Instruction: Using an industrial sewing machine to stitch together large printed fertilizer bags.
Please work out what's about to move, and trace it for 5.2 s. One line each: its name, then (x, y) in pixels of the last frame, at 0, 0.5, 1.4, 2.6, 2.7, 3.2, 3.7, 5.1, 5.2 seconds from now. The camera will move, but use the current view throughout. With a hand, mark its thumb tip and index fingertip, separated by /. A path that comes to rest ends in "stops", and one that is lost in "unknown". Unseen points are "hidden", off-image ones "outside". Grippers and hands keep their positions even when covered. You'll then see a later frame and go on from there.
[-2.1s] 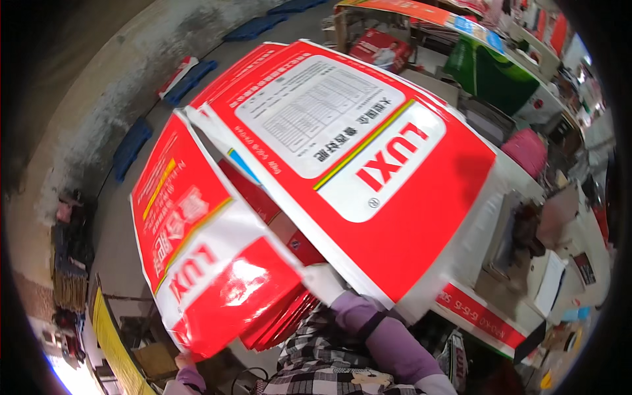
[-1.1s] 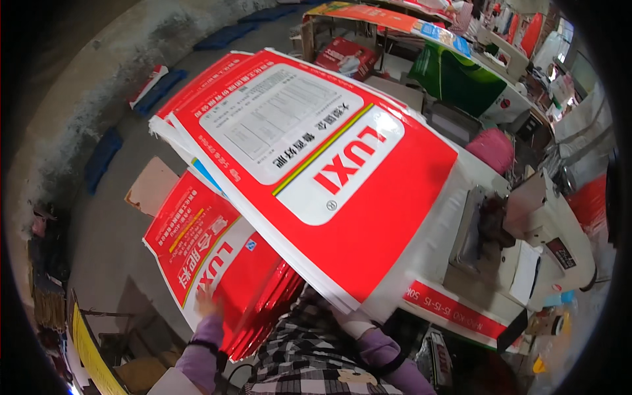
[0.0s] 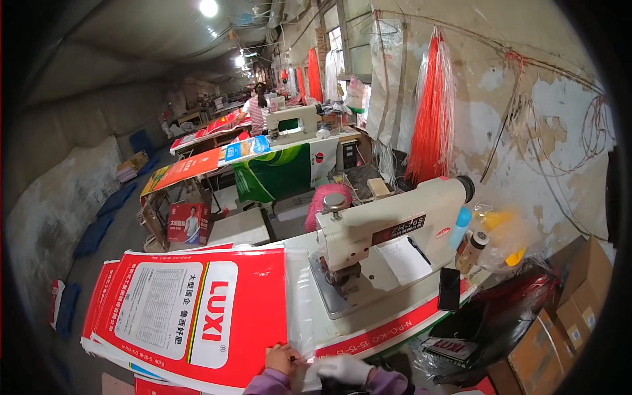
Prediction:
red and white LUXI fertilizer bag: (188, 310) (188, 310) (186, 315) (188, 311) (187, 309) (197, 309) (197, 311) (209, 320) (216, 323)
left hand: (306, 366)/(298, 358) (295, 354)/(296, 351) (272, 364)/(268, 355) outside outside outside outside (208, 256)/(212, 250) (230, 258)/(235, 252)
right hand: (321, 374)/(316, 371) (316, 342)/(318, 344) (268, 365)/(273, 365) (248, 367)/(249, 362) (243, 375)/(243, 370) (238, 366)/(238, 361) (289, 307)/(310, 287) (327, 366)/(320, 363) (340, 367)/(334, 365)

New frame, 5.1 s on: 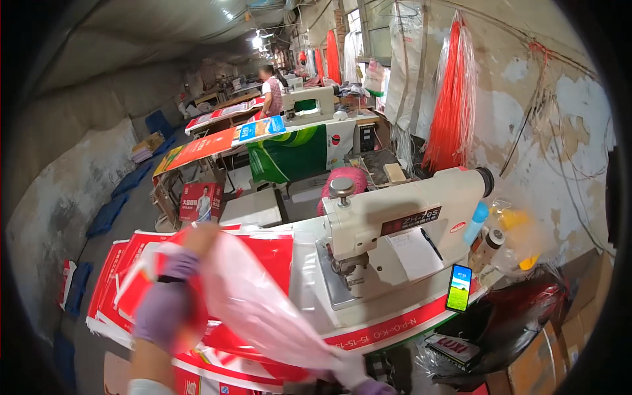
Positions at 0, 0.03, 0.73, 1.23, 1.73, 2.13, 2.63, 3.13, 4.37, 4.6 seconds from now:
red and white LUXI fertilizer bag: (207, 301) (214, 305) (261, 325) (242, 288) (234, 294) (238, 298) (253, 301) (264, 275) (260, 263) (246, 245)
left hand: (209, 235)/(214, 229) (233, 239)/(238, 233) (312, 267)/(321, 267) (301, 318)/(310, 307) (299, 387)/(299, 380) (338, 360)/(338, 356) outside (313, 372)/(314, 375) (224, 195)/(238, 169) (187, 172)/(193, 164)
right hand: (322, 363)/(315, 358) (336, 364)/(330, 360) (384, 383)/(375, 375) (350, 351)/(346, 338) (298, 348)/(292, 338) (314, 366)/(311, 356) (318, 358)/(320, 342) (322, 310)/(320, 307) (332, 315)/(334, 309) (350, 320)/(348, 311)

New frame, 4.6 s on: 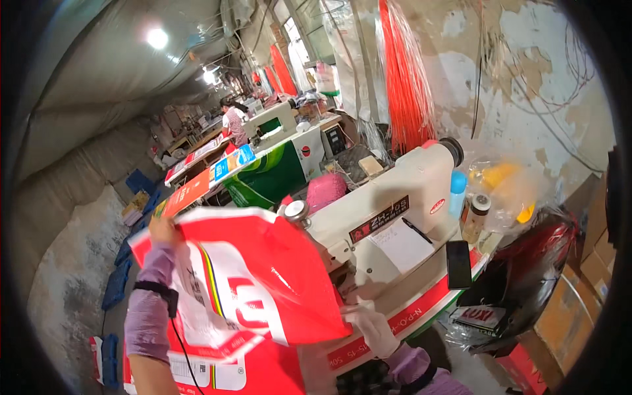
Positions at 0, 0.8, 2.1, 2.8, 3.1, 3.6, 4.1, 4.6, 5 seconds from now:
red and white LUXI fertilizer bag: (232, 281) (220, 341) (232, 345) (225, 311) (225, 351) outside outside outside outside
red and white LUXI fertilizer bag: (222, 373) (222, 373) (222, 373) (222, 373) (222, 373) (222, 373) (222, 373) (222, 373) (202, 345)
left hand: (167, 230)/(170, 222) (327, 304)/(329, 298) outside (204, 373)/(197, 363) outside unknown
right hand: (343, 323)/(340, 315) outside (365, 372)/(362, 368) (270, 371)/(281, 375) (311, 335)/(310, 315) outside outside outside (338, 393)/(334, 388)

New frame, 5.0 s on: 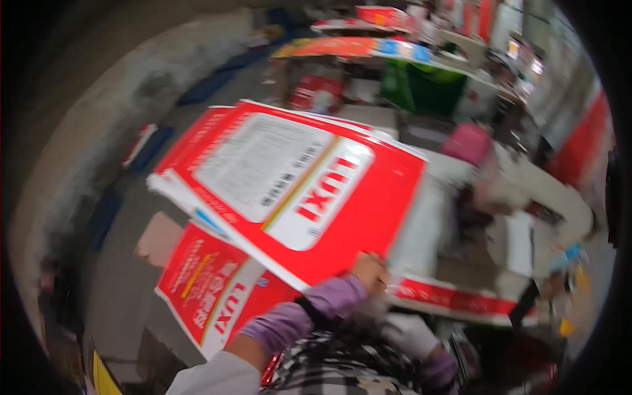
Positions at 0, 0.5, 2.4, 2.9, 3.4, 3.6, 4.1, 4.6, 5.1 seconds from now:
red and white LUXI fertilizer bag: (291, 183) (297, 184) (289, 214) (268, 206) (303, 197) (345, 222) (355, 234) (378, 143) (350, 191)
left hand: (382, 287)/(379, 279) (371, 268)/(370, 267) (235, 322)/(240, 314) (231, 326)/(233, 320) (327, 116)/(339, 109) (417, 174)/(429, 178) (424, 204)/(431, 207) (366, 184)/(364, 180) (398, 311)/(399, 308)
right hand: (380, 328)/(378, 320) (376, 277)/(376, 282) (440, 232)/(462, 230) (416, 225)/(418, 225) (408, 291)/(396, 280) (427, 333)/(432, 323) (419, 363)/(418, 352) (435, 248)/(436, 237) (426, 270)/(425, 259)

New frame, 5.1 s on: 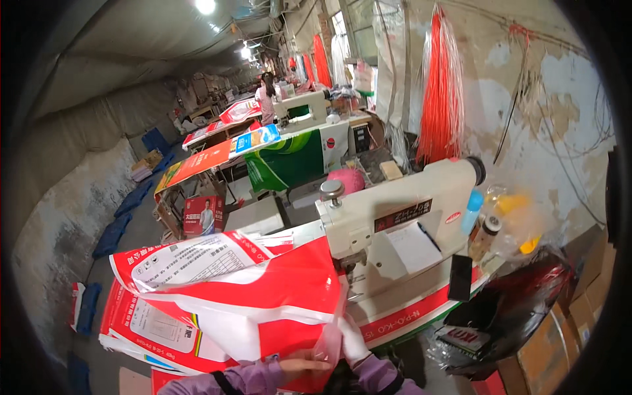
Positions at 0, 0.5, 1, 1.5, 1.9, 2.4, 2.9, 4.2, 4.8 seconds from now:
red and white LUXI fertilizer bag: (242, 296) (242, 289) (265, 300) (271, 287) (259, 293) (260, 302) (250, 312) (216, 281) (219, 305)
left hand: (328, 365)/(332, 362) (349, 360)/(346, 361) (336, 381)/(334, 377) (312, 364)/(310, 353) (322, 370)/(319, 364) (350, 389)/(354, 381) outside/(356, 392) (297, 360)/(303, 332) (324, 296)/(318, 286)
right hand: (338, 322)/(333, 313) (336, 360)/(336, 347) (334, 330)/(346, 312) (343, 320)/(342, 318) (338, 321)/(343, 311) (339, 318)/(350, 296) (331, 296)/(330, 295) (331, 377)/(326, 370) (328, 373)/(338, 375)

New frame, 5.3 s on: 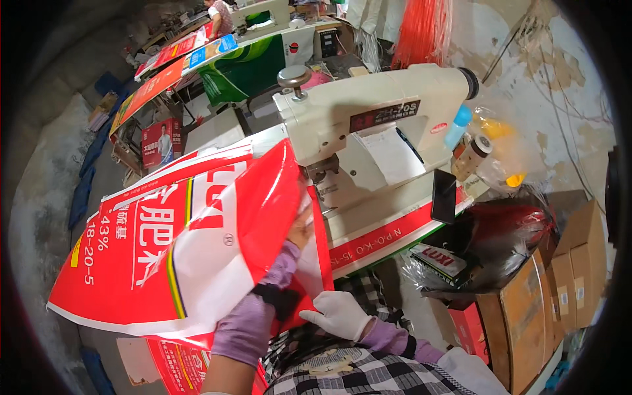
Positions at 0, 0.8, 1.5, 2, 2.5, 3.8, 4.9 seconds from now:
red and white LUXI fertilizer bag: (183, 247) (193, 222) (171, 255) (155, 364) (204, 366) (176, 372) (176, 372)
red and white LUXI fertilizer bag: (154, 260) (154, 260) (154, 260) (154, 260) (154, 260) (165, 247) (162, 256)
left hand: (314, 224)/(312, 204) (160, 311)/(154, 287) (150, 337)/(154, 324) outside outside (213, 275)/(216, 277) (231, 320)/(224, 322)
right hand: (304, 316)/(325, 316) (317, 281)/(319, 277) (252, 303)/(247, 287) (216, 384)/(213, 382) (264, 314)/(262, 313) (280, 276)/(289, 283) (251, 295)/(259, 293)

